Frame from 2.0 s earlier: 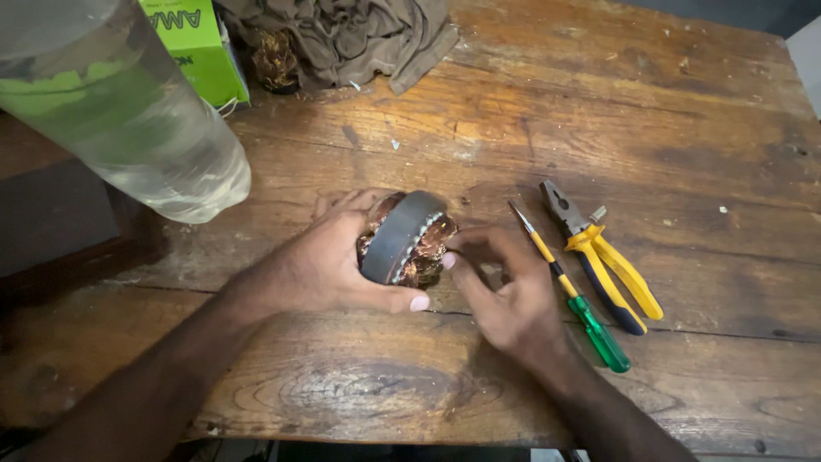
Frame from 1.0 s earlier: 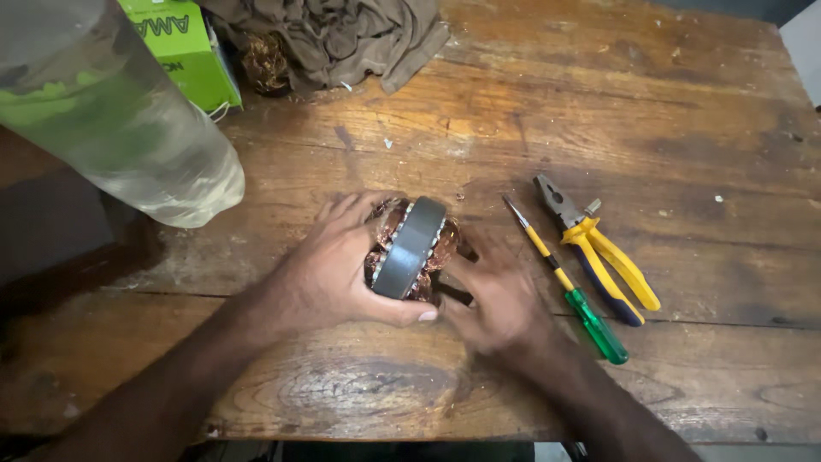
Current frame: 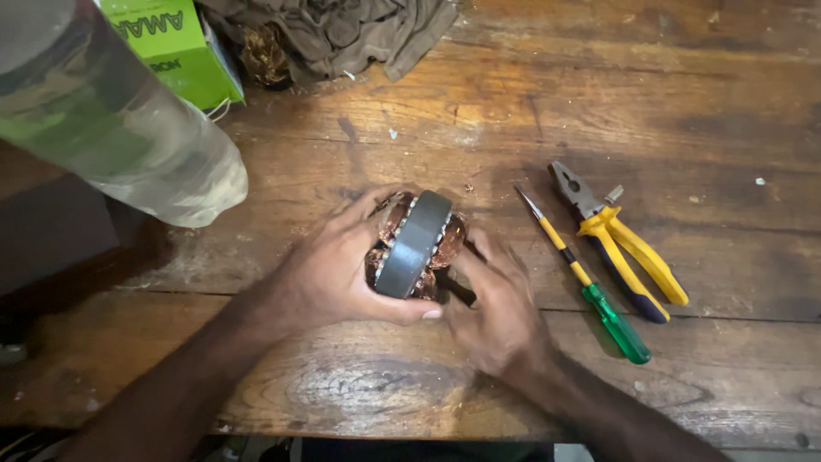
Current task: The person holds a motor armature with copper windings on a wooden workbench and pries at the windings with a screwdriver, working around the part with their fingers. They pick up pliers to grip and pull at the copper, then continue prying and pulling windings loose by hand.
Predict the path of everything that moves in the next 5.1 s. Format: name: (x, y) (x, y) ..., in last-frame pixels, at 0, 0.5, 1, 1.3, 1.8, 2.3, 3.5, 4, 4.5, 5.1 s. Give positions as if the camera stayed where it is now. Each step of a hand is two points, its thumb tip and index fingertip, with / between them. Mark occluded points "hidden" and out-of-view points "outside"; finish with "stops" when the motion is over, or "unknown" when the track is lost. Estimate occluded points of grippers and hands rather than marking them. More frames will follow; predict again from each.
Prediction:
motor armature with copper windings: (414, 245) (414, 243) (412, 245) (404, 227) (405, 246) (399, 250) (410, 237) (413, 236) (404, 236) (403, 235)
green and yellow screwdriver: (582, 276) (582, 276) (582, 276) (582, 276) (582, 276) (571, 282) (523, 334) (514, 329) (534, 323) (540, 315)
left hand: (428, 320)/(431, 219) (426, 321)/(436, 215) (424, 324)/(431, 218) (423, 305)/(433, 213) (406, 323)/(422, 223) (400, 331)/(414, 251) (414, 318)/(405, 263) (422, 317)/(414, 257) (412, 308)/(417, 244) (399, 304)/(397, 268)
right hand: (447, 295)/(428, 249) (443, 301)/(434, 243) (430, 294)/(428, 241) (424, 292)/(439, 277) (483, 256)/(480, 237) (561, 289)/(584, 264) (526, 376)/(529, 327) (538, 381)/(517, 329) (529, 349)/(527, 306) (545, 338)/(543, 317)

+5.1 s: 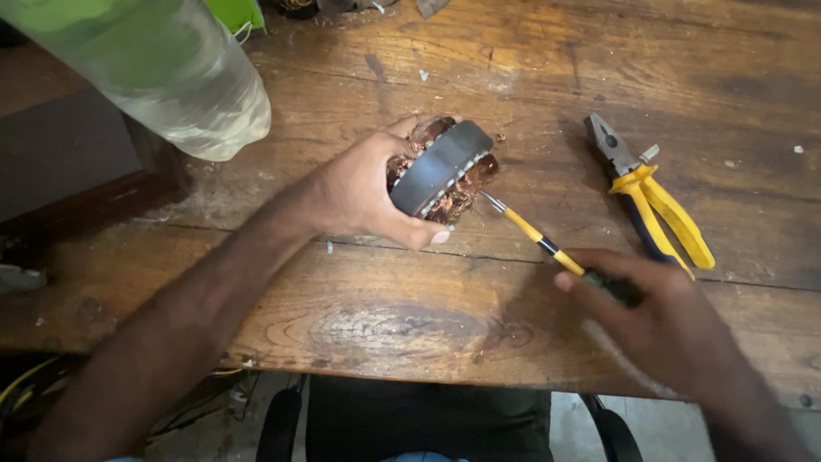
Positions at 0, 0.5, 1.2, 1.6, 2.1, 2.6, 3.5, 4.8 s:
green and yellow screwdriver: (568, 262) (567, 256) (537, 261) (505, 269) (499, 271) (518, 258) (480, 275) (587, 224)
left hand: (434, 240)/(432, 204) (426, 250)/(453, 188) (425, 244)/(445, 195) (439, 242)/(441, 200) (429, 243)/(434, 192) (427, 256)/(451, 180) (449, 256)/(454, 170) (424, 247)/(455, 162)
right hand: (572, 284)/(569, 265) (559, 289)/(555, 256) (533, 282)/(530, 257) (508, 275)/(477, 264) (506, 287)/(472, 266) (538, 251)/(492, 247) (486, 268)/(464, 261) (469, 230)/(474, 205)

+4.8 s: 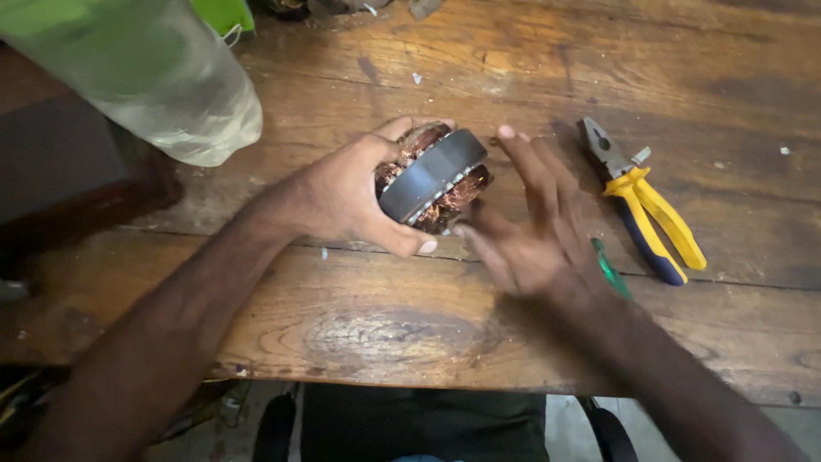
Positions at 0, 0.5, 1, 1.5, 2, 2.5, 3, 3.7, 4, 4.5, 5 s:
motor armature with copper windings: (432, 177) (431, 179) (432, 179) (438, 177) (437, 172) (449, 167) (448, 165) (450, 162) (449, 157) (440, 164) (443, 164)
left hand: (420, 255)/(451, 168) (422, 257)/(448, 188) (424, 257)/(453, 197) (429, 254)/(455, 185) (440, 251)/(451, 184) (469, 235)/(471, 167) (471, 218)/(455, 159) (474, 236)/(438, 172) (472, 230)/(433, 177) (453, 180)/(435, 95) (444, 177)/(465, 112)
right hand: (465, 236)/(469, 212) (454, 232)/(464, 198) (454, 220)/(451, 197) (469, 202)/(463, 197) (454, 242)/(467, 206) (478, 222)/(464, 183) (450, 246)/(471, 185) (462, 231)/(515, 120) (480, 218)/(510, 130) (489, 197)/(505, 143) (456, 222)/(500, 123)

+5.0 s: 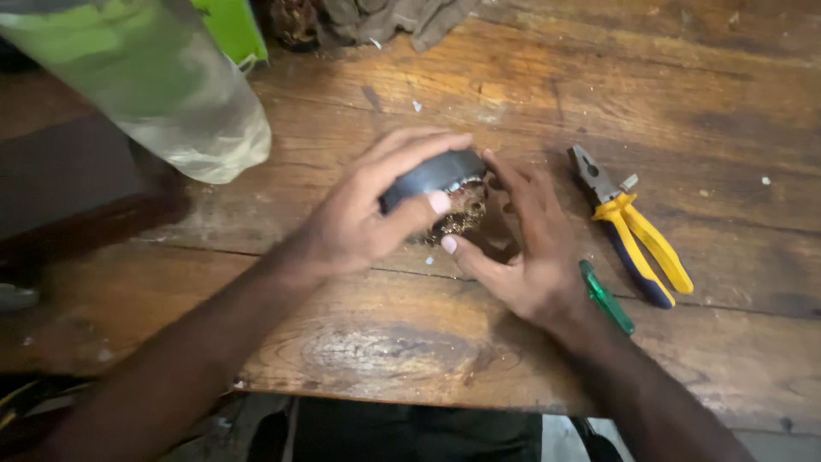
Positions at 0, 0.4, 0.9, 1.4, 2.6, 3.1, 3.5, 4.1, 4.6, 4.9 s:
motor armature with copper windings: (436, 190) (441, 182) (434, 178) (427, 165) (428, 185) (424, 179) (428, 188) stops
left hand: (437, 202)/(458, 143) (461, 232)/(457, 136) (439, 207)/(454, 132) (416, 156)/(413, 151) (428, 223)/(424, 201) (426, 203)/(414, 206) (432, 222)/(434, 197) (429, 218)/(433, 195) (431, 220)/(440, 194) (433, 216)/(438, 203)
right hand: (448, 244)/(489, 154) (446, 219)/(482, 129) (466, 222)/(484, 138) (473, 200)/(484, 154) (484, 215)/(485, 176) (479, 206)/(482, 172) (483, 213)/(484, 175) stops

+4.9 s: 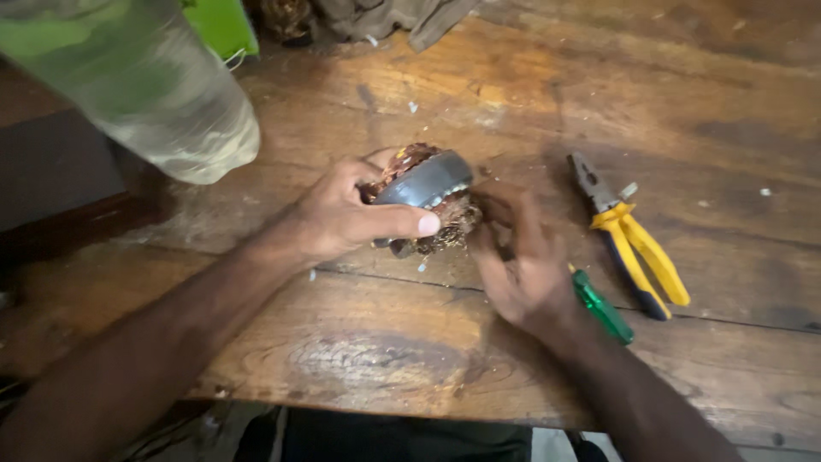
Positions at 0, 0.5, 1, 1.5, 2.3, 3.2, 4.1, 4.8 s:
motor armature with copper windings: (419, 195) (422, 200) (419, 204) (413, 206) (409, 207) (413, 209) (414, 206) (420, 220)
yellow and blue pliers: (618, 225) (618, 227) (643, 233) (473, 380) (424, 294) (447, 271) (423, 315) (440, 303)
left hand: (425, 226)/(431, 212) (424, 229)/(433, 203) (418, 218)/(399, 223) (413, 190)/(428, 159) (423, 223)/(437, 163) (456, 225)/(438, 148) (433, 224)/(449, 170) (456, 248)/(452, 184)
right hand: (478, 226)/(478, 184) (613, 230)/(640, 222) (651, 281)/(695, 279) (490, 438)/(456, 411) (447, 321)/(418, 333) (445, 313)/(460, 314) (443, 343)/(399, 347) (447, 321)/(434, 350)

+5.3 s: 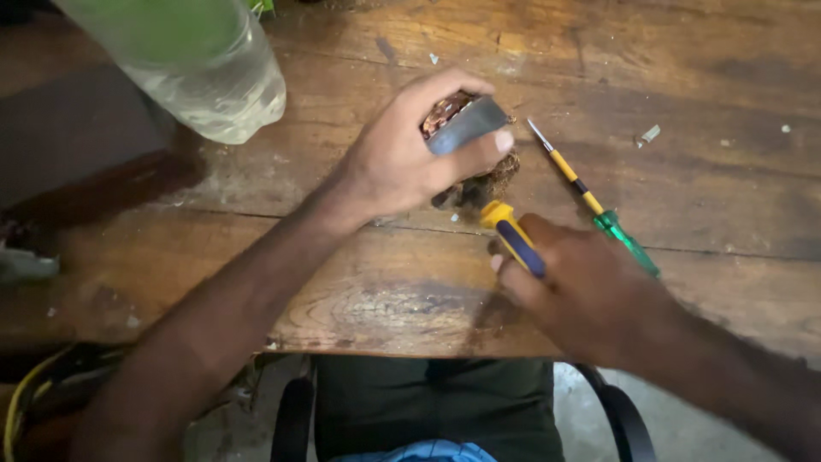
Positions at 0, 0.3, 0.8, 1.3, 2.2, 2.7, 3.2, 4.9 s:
yellow and blue pliers: (502, 222) (529, 234) (536, 292) (615, 242) (655, 188) stops
left hand: (508, 143)/(491, 103) (490, 151)/(494, 104) (496, 133)/(509, 102) (478, 135)/(451, 146) (489, 123)/(471, 146) (478, 132)/(466, 147) (474, 134)/(466, 136) (483, 134)/(474, 122)
right hand: (508, 268)/(517, 254) (546, 256)/(518, 276) (564, 320)/(513, 310) (602, 291)/(614, 265) (504, 205)/(462, 166) (487, 206)/(467, 183) (485, 206)/(501, 176) (552, 157)/(581, 66)

